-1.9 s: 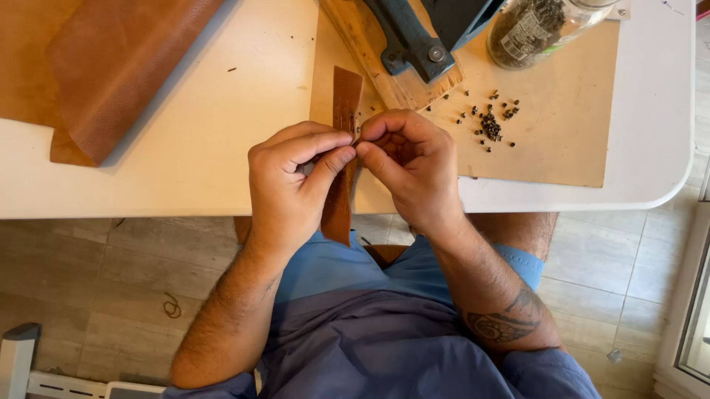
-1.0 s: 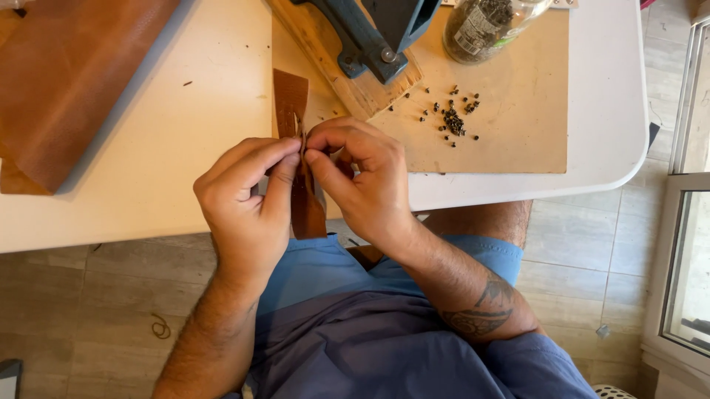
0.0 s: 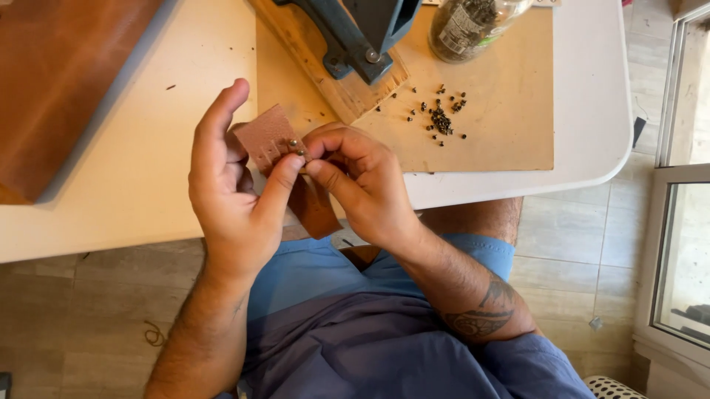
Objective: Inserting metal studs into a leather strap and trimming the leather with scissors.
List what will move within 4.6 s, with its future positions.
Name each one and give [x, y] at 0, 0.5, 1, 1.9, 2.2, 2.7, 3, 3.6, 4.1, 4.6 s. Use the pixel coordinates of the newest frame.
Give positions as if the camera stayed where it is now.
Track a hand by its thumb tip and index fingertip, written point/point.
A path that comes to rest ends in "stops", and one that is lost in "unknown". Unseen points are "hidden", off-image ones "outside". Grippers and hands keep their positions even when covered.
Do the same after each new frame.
brown slitted leather strap: [291, 172] [269, 165] [278, 166] [307, 181] [308, 182] [317, 184] [316, 184] [317, 186] stops
left hand: [294, 153]/[239, 90] [263, 137]/[187, 73] [280, 137]/[199, 74] [322, 157]/[262, 98] [320, 156]/[265, 100] [325, 152]/[268, 96] [325, 151]/[267, 95] [327, 151]/[267, 94] [325, 149]/[267, 96] [321, 151]/[259, 94]
right hand: [309, 162]/[308, 158] [432, 108]/[429, 115] [451, 94]/[449, 90] [323, 161]/[331, 161] [324, 165]/[334, 170] [331, 155]/[335, 160] [338, 151]/[341, 156] [335, 150]/[339, 161] [331, 160]/[335, 165] [331, 160]/[337, 172]

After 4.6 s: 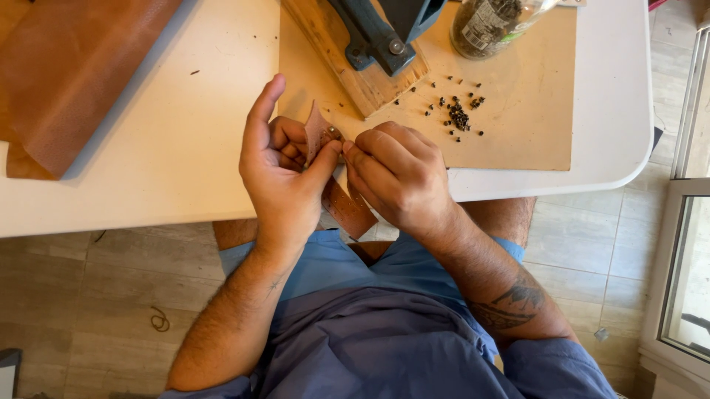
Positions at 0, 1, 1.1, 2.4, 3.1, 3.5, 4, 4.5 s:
brown slitted leather strap: [335, 175] [322, 159] [323, 159] [325, 153] [330, 133] [334, 134] stops
small brass stud: [342, 156] hidden hidden hidden [338, 114] [341, 116] [340, 126] [353, 136]
left hand: [336, 138]/[280, 79] [326, 137]/[280, 81] [326, 137]/[279, 80] [332, 132]/[291, 74] [335, 139]/[329, 124] [345, 139]/[330, 123] [347, 149]/[343, 141] [347, 151]/[351, 152]
right hand: [348, 145]/[353, 158] [496, 88]/[494, 82] [496, 84]/[494, 78] [408, 124]/[410, 130] [352, 133]/[348, 132] [353, 136]/[348, 138] [363, 131]/[362, 128] [367, 148]/[365, 141]

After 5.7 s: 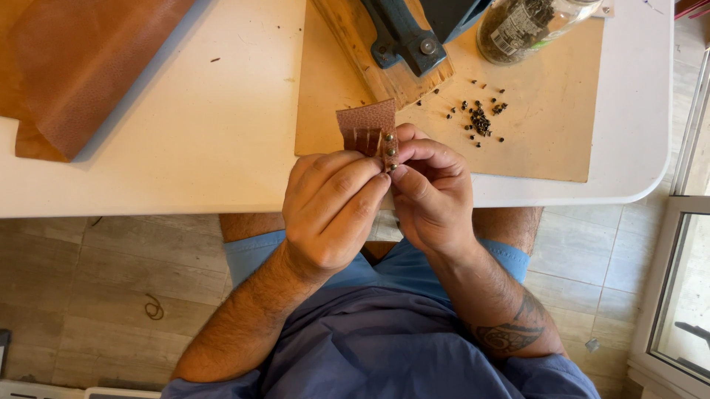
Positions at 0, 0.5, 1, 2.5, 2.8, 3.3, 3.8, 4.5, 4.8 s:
brown slitted leather strap: [369, 150] [372, 145] [372, 138] [375, 137] [376, 139] [328, 132] [352, 144] [383, 169] [382, 170]
small brass stud: [393, 166] [393, 164] [390, 147] hidden hidden [318, 128] [365, 160] [387, 184] [395, 194]
left hand: [384, 167]/[392, 182] [385, 168]/[393, 181] [374, 161]/[387, 165] [383, 162]/[383, 149] [380, 156]/[374, 145] [318, 145]/[308, 133] [368, 171]/[356, 164] [387, 195]/[386, 190] [395, 200]/[388, 195]
right hand: [389, 170]/[390, 163] [389, 171]/[390, 164] [388, 167]/[388, 159] [375, 170]/[391, 168] [393, 161]/[409, 161] [510, 118]/[500, 118] [499, 134]/[499, 131] [397, 188]/[395, 179] [401, 184]/[395, 183]

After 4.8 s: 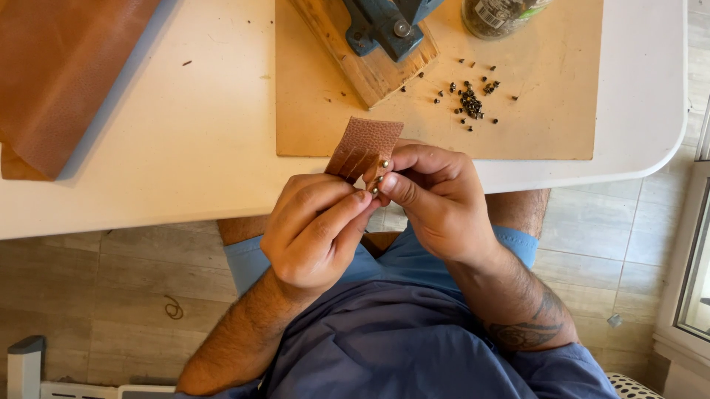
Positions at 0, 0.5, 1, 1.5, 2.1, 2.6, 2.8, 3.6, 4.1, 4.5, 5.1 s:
brown slitted leather strap: [359, 166] [360, 164] [357, 158] [353, 158] [350, 151] [333, 123] [332, 116] [344, 176] [321, 145] [331, 145] [335, 169]
left hand: [373, 198]/[364, 194] [356, 182]/[353, 172] [354, 183]/[358, 169] [350, 176]/[345, 171] [368, 189]/[369, 179] [360, 137]/[376, 146] [354, 142]/[371, 137] [346, 128]/[352, 107] [301, 113]/[305, 101] [301, 116]/[303, 103] [310, 126]/[321, 113]
right hand: [381, 180]/[377, 179] [380, 180]/[375, 179] [368, 177]/[368, 177] [364, 179]/[367, 175] [362, 172]/[370, 174] [345, 160]/[351, 153] [348, 154]/[350, 152] [352, 144]/[347, 150] [319, 111]/[320, 106] [321, 119]/[326, 120] [317, 124]/[319, 128]

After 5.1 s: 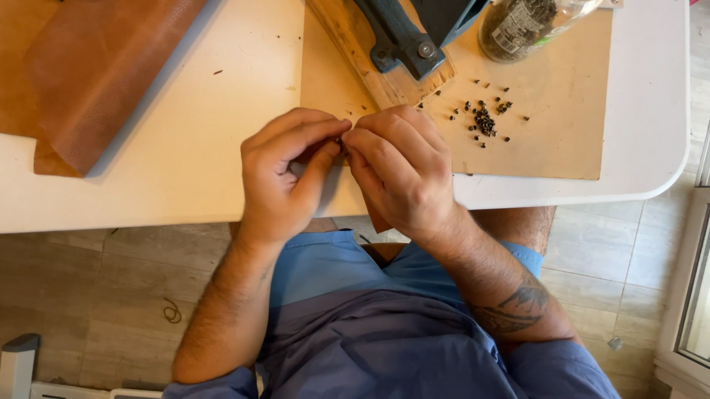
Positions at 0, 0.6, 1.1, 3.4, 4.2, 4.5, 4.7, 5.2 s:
brown slitted leather strap: [361, 177] [377, 207] [383, 224] [361, 121] [321, 191] [312, 192] [305, 192] [304, 187]
red-handled scissors: hidden hidden hidden hidden [406, 192] [401, 187] [392, 195] [379, 191]
left hand: [337, 136]/[349, 124] [331, 124]/[343, 113] [333, 134]/[345, 122] [307, 151]/[314, 142] [319, 221]/[295, 189] [320, 222]/[294, 188] [315, 224]/[284, 188] [310, 219]/[279, 212]
right hand: [349, 134]/[350, 138] [347, 142]/[325, 132] [331, 172]/[320, 150] unknown

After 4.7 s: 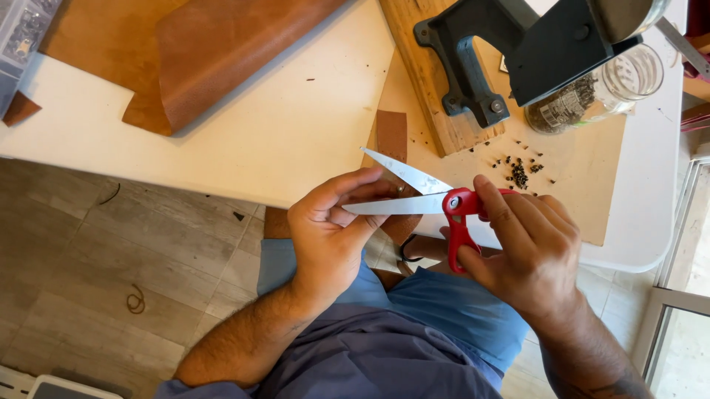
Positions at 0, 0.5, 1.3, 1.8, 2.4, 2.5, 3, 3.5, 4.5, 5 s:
brown slitted leather strap: [395, 180] [392, 175] [375, 171] [388, 166] [394, 166] [397, 165] [412, 167] [420, 166] [413, 159] [413, 160]
red-handled scissors: [454, 203] [443, 197] [411, 167] [483, 178] [653, 228] [629, 207] [610, 185] stops
left hand: [394, 209]/[378, 172] [389, 204]/[364, 192] [361, 198]/[339, 225] [355, 180]/[349, 183] [360, 162]/[356, 154] [366, 165]/[364, 157] [402, 170]/[397, 161] [426, 173]/[425, 170] [431, 185]/[427, 179] [429, 184]/[426, 182]
right hand: [465, 223]/[482, 182] [448, 222]/[467, 179] [418, 210]/[433, 161] [459, 217]/[497, 175] [636, 268]/[668, 241] [633, 254]/[647, 233] [605, 200]/[611, 192] [517, 172]/[520, 176] [429, 185]/[436, 178] [430, 181]/[435, 181]

